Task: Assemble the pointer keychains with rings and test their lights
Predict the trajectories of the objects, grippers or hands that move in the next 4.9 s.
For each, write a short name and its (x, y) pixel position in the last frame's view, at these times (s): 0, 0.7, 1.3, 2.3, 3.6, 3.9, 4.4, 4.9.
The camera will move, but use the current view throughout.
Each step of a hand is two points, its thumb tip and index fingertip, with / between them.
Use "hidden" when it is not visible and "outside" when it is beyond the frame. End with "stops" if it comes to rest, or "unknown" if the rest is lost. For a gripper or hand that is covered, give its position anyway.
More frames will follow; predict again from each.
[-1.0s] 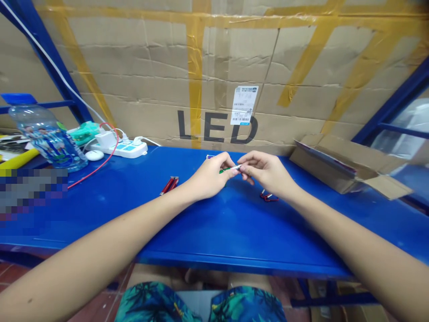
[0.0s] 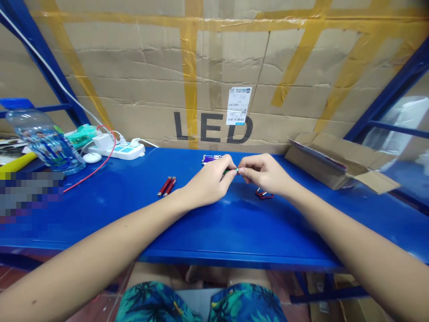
green laser pointer keychain: (232, 170) (228, 176) (230, 177) (230, 171) (238, 179) (237, 176) (230, 178) (234, 176)
left hand: (236, 171)/(235, 174) (234, 178)/(231, 181) (231, 174)/(231, 186) (240, 173)/(236, 175) (233, 177)/(236, 182) (234, 177)/(235, 182) (234, 178)/(229, 187) (233, 173)/(231, 183)
right hand: (237, 172)/(245, 180) (238, 176)/(243, 184) (241, 175)/(237, 184) (238, 171)/(246, 178) (242, 180)/(244, 182) (241, 179)/(247, 181) (240, 177)/(243, 185) (240, 176)/(247, 183)

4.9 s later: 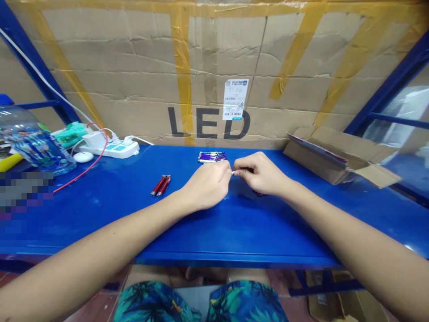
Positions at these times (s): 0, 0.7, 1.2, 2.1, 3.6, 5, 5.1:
green laser pointer keychain: (231, 173) (230, 172) (228, 169) (225, 170) (213, 161) stops
left hand: (230, 170)/(228, 180) (228, 174)/(230, 179) (227, 171)/(228, 176) (228, 170)/(228, 173) (224, 160)/(220, 162) stops
right hand: (236, 172)/(244, 180) (233, 173)/(243, 178) (234, 170)/(241, 178) (232, 170)/(234, 177) (227, 167)/(224, 156) (224, 163)/(234, 164) (225, 163)/(234, 165)

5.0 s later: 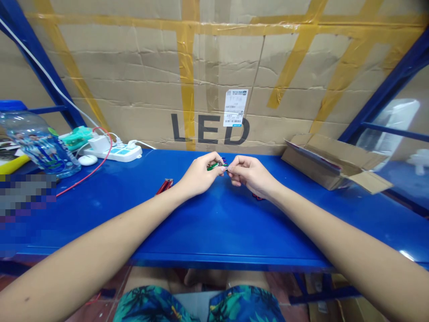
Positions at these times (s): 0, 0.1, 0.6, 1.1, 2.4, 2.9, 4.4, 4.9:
green laser pointer keychain: (215, 166) (214, 166) (215, 170) (216, 171) (225, 172) (224, 173) (227, 170) (227, 170)
left hand: (225, 168)/(222, 169) (225, 168)/(222, 169) (225, 168)/(223, 171) (223, 169)/(219, 173) (227, 166)/(223, 170) (204, 134)/(225, 154) (203, 137)/(223, 155) (201, 135)/(223, 153)
right hand: (226, 168)/(235, 170) (226, 169)/(235, 171) (233, 169)/(231, 176) (230, 171)/(225, 173) (225, 173)/(226, 182) (228, 175)/(227, 181) (229, 172)/(223, 175) (229, 172)/(221, 173)

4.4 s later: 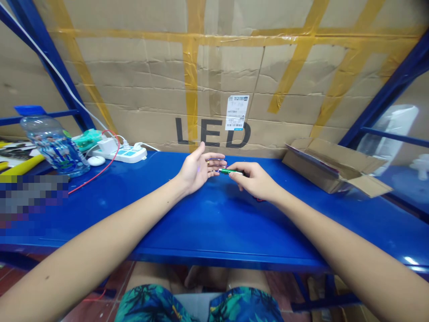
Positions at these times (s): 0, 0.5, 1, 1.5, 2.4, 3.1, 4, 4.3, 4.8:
green laser pointer keychain: (229, 172) (228, 171) (228, 174) (235, 169) (232, 171) (214, 154) (215, 158) stops
left hand: (206, 140)/(225, 158) (204, 139)/(224, 156) (205, 139)/(224, 157) (208, 141)/(225, 156) (217, 147)/(226, 160) (210, 153)/(212, 152) (207, 158)/(213, 158) (208, 155)/(213, 157) (178, 171)/(180, 173)
right hand: (230, 174)/(224, 176) (230, 174)/(222, 174) (230, 174)/(225, 178) (233, 171)/(232, 175) (228, 173)/(230, 178) (220, 154)/(218, 155) (223, 156)/(217, 159) (227, 155)/(219, 156) (181, 199)/(172, 188)

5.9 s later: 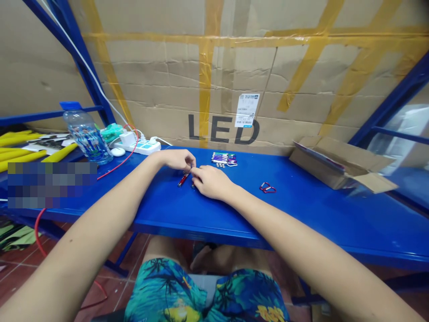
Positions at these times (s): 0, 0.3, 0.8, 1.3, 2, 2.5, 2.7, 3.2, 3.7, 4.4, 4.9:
red laser pointer: (192, 173) (200, 172) (246, 165) (234, 169) (230, 169) stops
left hand: (188, 171)/(192, 172) (195, 166)/(198, 166) (219, 168)/(219, 171) (216, 170)/(223, 171) (210, 169)/(210, 171) (227, 167)/(230, 169) (227, 168)/(229, 171) (216, 167)/(218, 170) (213, 171)/(212, 173) (229, 170)/(230, 173) (227, 170)/(231, 173)
right hand: (193, 178)/(190, 175) (200, 177)/(200, 173) (248, 165)/(241, 164) (238, 172)/(235, 169) (232, 172)/(231, 167) (229, 172)/(225, 170) stops

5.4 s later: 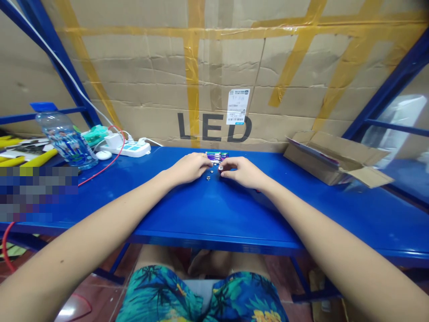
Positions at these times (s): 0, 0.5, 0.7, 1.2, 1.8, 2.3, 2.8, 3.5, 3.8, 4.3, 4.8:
red laser pointer: (221, 170) (221, 169) (220, 170) (221, 168) (205, 154) (207, 161) (217, 164) (218, 167) (219, 169) (219, 171) (220, 173)
silver pointer end cap: (208, 178) (208, 178) (208, 178) (208, 177) (208, 177) (220, 162) (221, 164) (221, 167) (223, 169) (222, 171) (223, 174)
left hand: (207, 167)/(213, 170) (213, 164)/(215, 166) (217, 164)/(222, 166) (217, 167)/(221, 168) (204, 144)/(205, 144) (212, 153)/(214, 153) (222, 164)/(220, 160) (221, 168)/(214, 171) (220, 169)/(216, 172) (219, 170)/(217, 175) (221, 172)/(217, 176)
right hand: (221, 174)/(219, 172) (221, 173)/(220, 172) (222, 173)/(219, 172) (221, 173)/(219, 172) (207, 172)/(205, 171) (221, 160)/(220, 160) (220, 164)/(223, 165) (222, 167)/(223, 173) (225, 170)/(230, 179) (225, 172)/(231, 181) (226, 174)/(230, 182)

